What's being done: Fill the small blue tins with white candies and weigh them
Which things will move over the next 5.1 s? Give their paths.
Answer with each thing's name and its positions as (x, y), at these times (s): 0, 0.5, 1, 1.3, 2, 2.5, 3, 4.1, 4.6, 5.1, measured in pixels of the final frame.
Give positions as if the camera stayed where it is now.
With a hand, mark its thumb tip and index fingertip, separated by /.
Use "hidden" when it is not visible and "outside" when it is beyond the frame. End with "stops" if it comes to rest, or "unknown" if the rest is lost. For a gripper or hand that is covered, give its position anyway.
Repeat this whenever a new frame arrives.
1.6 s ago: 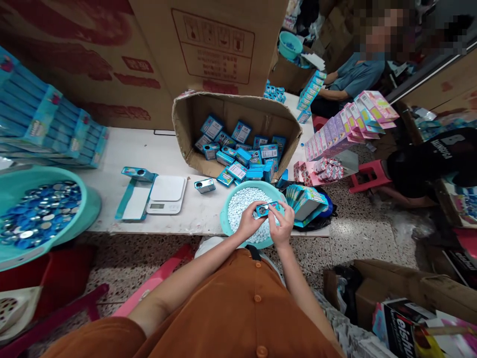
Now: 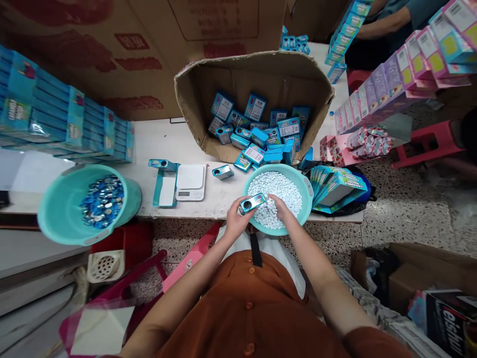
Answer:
small blue tin: (253, 203) (271, 204) (276, 202) (278, 201) (279, 197) (280, 198) (282, 197) (270, 199) (270, 201) (272, 205)
left hand: (255, 209)/(251, 199) (269, 209)/(271, 198) (278, 207)/(281, 197) (279, 206)/(283, 195) (282, 203)/(285, 191) (284, 203)/(287, 191) (285, 203)/(289, 190) (272, 203)/(268, 193) (271, 207)/(269, 195) (274, 210)/(277, 199)
right hand: (268, 194)/(267, 200) (298, 183)/(295, 188) (296, 185)/(291, 189) (300, 183)/(294, 189) (303, 180)/(291, 180) (305, 179)/(294, 180) (309, 183)/(293, 185) (277, 200)/(279, 196) (274, 199)/(273, 206) (300, 181)/(293, 191)

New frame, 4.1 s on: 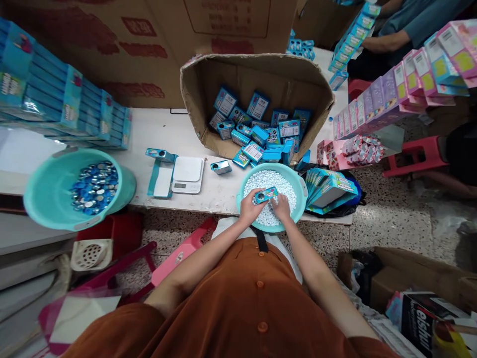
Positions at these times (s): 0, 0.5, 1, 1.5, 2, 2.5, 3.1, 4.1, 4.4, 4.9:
small blue tin: (265, 196) (265, 198) (267, 203) (270, 203) (263, 199) (218, 189) (222, 174) stops
small blue tin: (221, 166) (221, 166) (221, 166) (221, 166) (221, 166) (221, 166) (218, 165) (218, 164) (212, 157) (240, 182)
handful of white candies: hidden hidden (284, 195) (281, 199) (310, 194) (282, 207) (275, 214) (255, 199) (252, 191) (261, 176)
left hand: (267, 200)/(264, 190) (266, 204)/(265, 192) (269, 207)/(273, 196) (271, 207)/(277, 197) (265, 205)/(261, 193) (218, 193)/(214, 185) (219, 180)/(220, 172) (210, 170)/(216, 161) (211, 161)/(213, 154) (239, 188)/(247, 179)
right hand: (272, 198)/(274, 194) (269, 197)/(268, 203) (296, 181)/(289, 189) (297, 183)/(287, 196) (318, 183)/(309, 196) (284, 196)/(282, 202) (278, 201)/(277, 206) (262, 188)/(258, 193) (258, 181)/(254, 186) (275, 164)/(265, 171)

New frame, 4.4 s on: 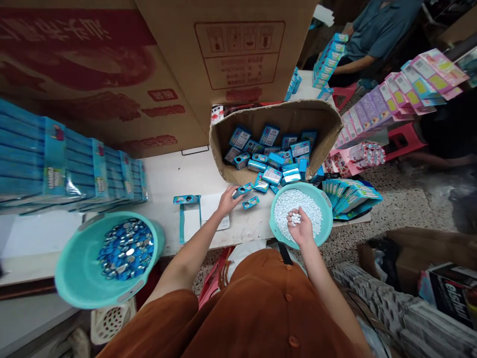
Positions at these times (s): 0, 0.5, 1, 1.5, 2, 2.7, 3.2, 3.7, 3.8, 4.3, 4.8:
small blue tin: (250, 203) (250, 203) (250, 203) (250, 203) (250, 203) (250, 203) (250, 203) (250, 200) (245, 198) (234, 192) (234, 192)
small blue tin: (242, 191) (287, 213) (299, 219) (301, 222) (299, 222) (266, 216) (256, 210) (252, 208) (248, 205) (235, 200) (235, 200)
handful of white candies: (295, 218) (308, 206) (315, 219) (319, 222) (315, 225) hidden hidden hidden hidden hidden hidden
left hand: (243, 195)/(242, 188) (288, 220)/(291, 209) (301, 226)/(305, 214) (305, 231)/(309, 219) (306, 231)/(309, 219) (263, 225)/(263, 216) (249, 217)/(250, 209) (252, 210)/(250, 194) (246, 208)/(245, 192) (262, 190)/(258, 179) (264, 186)/(256, 183)
right hand: (299, 207)/(296, 212) (318, 193)/(311, 201) (332, 205)/(317, 212) (333, 207)/(321, 214) (334, 208)/(318, 213) (340, 215)/(324, 217) (319, 216)/(309, 219) (302, 218)/(299, 222) (300, 217)/(299, 221) (292, 210)/(297, 206) (286, 214)/(288, 213)

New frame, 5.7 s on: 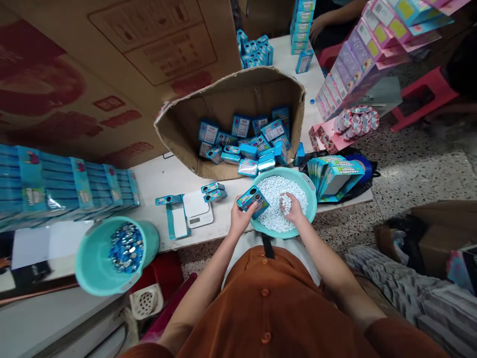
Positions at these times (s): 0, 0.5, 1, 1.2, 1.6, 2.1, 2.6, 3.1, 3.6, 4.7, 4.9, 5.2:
small blue tin: (252, 201) (281, 212) (284, 213) (283, 212) (285, 211) (285, 208) (285, 206) (285, 207) (282, 207) (260, 216) (261, 215) (266, 215)
handful of white candies: (286, 204) (299, 196) (298, 200) (298, 199) (298, 200) (298, 198) (298, 199) (293, 203) (290, 203) hidden hidden (290, 198)
left hand: (257, 204)/(251, 198) (281, 217)/(280, 206) (281, 218)/(286, 206) (283, 217)/(284, 204) (284, 217)/(286, 203) (287, 213)/(286, 201) (289, 212)/(286, 200) (288, 212)/(287, 201) (289, 214)/(284, 203) (266, 219)/(259, 210) (267, 219)/(260, 211) (270, 220)/(265, 210)
right hand: (286, 193)/(283, 196) (304, 184)/(300, 188) (302, 187)/(298, 193) (304, 186)/(298, 192) (304, 187)/(296, 191) (306, 185)/(298, 191) (306, 186)/(296, 192) (307, 185)/(296, 194) (306, 187)/(294, 195) (271, 212)/(274, 212) (276, 200)/(278, 207) (292, 188)/(291, 193)

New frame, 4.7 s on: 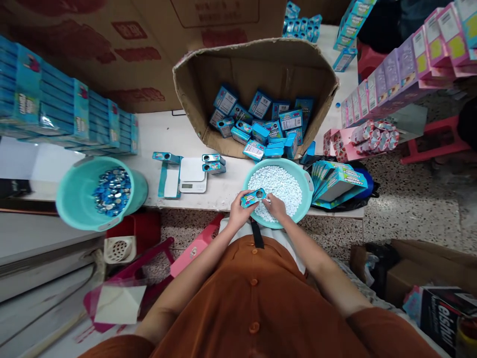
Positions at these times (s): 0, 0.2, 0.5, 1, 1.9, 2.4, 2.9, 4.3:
small blue tin: (253, 198) (254, 198) (258, 199) (269, 203) (268, 203) (273, 204) (278, 207) (240, 197)
handful of white candies: hidden hidden (287, 191) (289, 193) (283, 202) (286, 205) (292, 208) hidden
left hand: (258, 203)/(253, 193) (258, 204)/(254, 193) (261, 205)/(259, 194) (267, 207)/(271, 197) (271, 211)/(273, 198) (275, 213)/(276, 200) (280, 212)/(281, 200) (242, 202)/(237, 191)
right hand: (264, 200)/(266, 201) (272, 189)/(272, 197) (292, 181)/(289, 186) (300, 180)/(291, 186) (301, 186)/(287, 194) (307, 190)/(290, 197) (312, 191)/(294, 195) (290, 192)/(278, 191)

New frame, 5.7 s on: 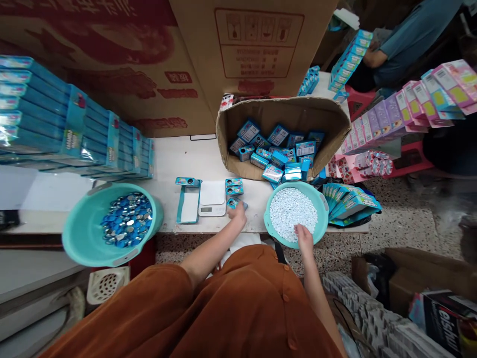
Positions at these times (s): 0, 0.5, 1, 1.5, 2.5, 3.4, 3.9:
small blue tin: (237, 204) (252, 216) (258, 219) (207, 193) (207, 191) (222, 205) (277, 224)
handful of white candies: hidden hidden (292, 220) (294, 228) (292, 230) (296, 222) (302, 219)
left hand: (242, 202)/(237, 206) (251, 225)/(247, 218) (257, 226)/(255, 219) (206, 198)/(200, 192) (194, 210)/(190, 202) (226, 209)/(224, 199) (274, 231)/(281, 220)
right hand: (299, 225)/(295, 227) (274, 215)/(274, 215) (298, 210)/(291, 214) (298, 216)/(294, 220) (295, 219)/(291, 222) (301, 212)/(298, 212) (315, 208)/(306, 209)

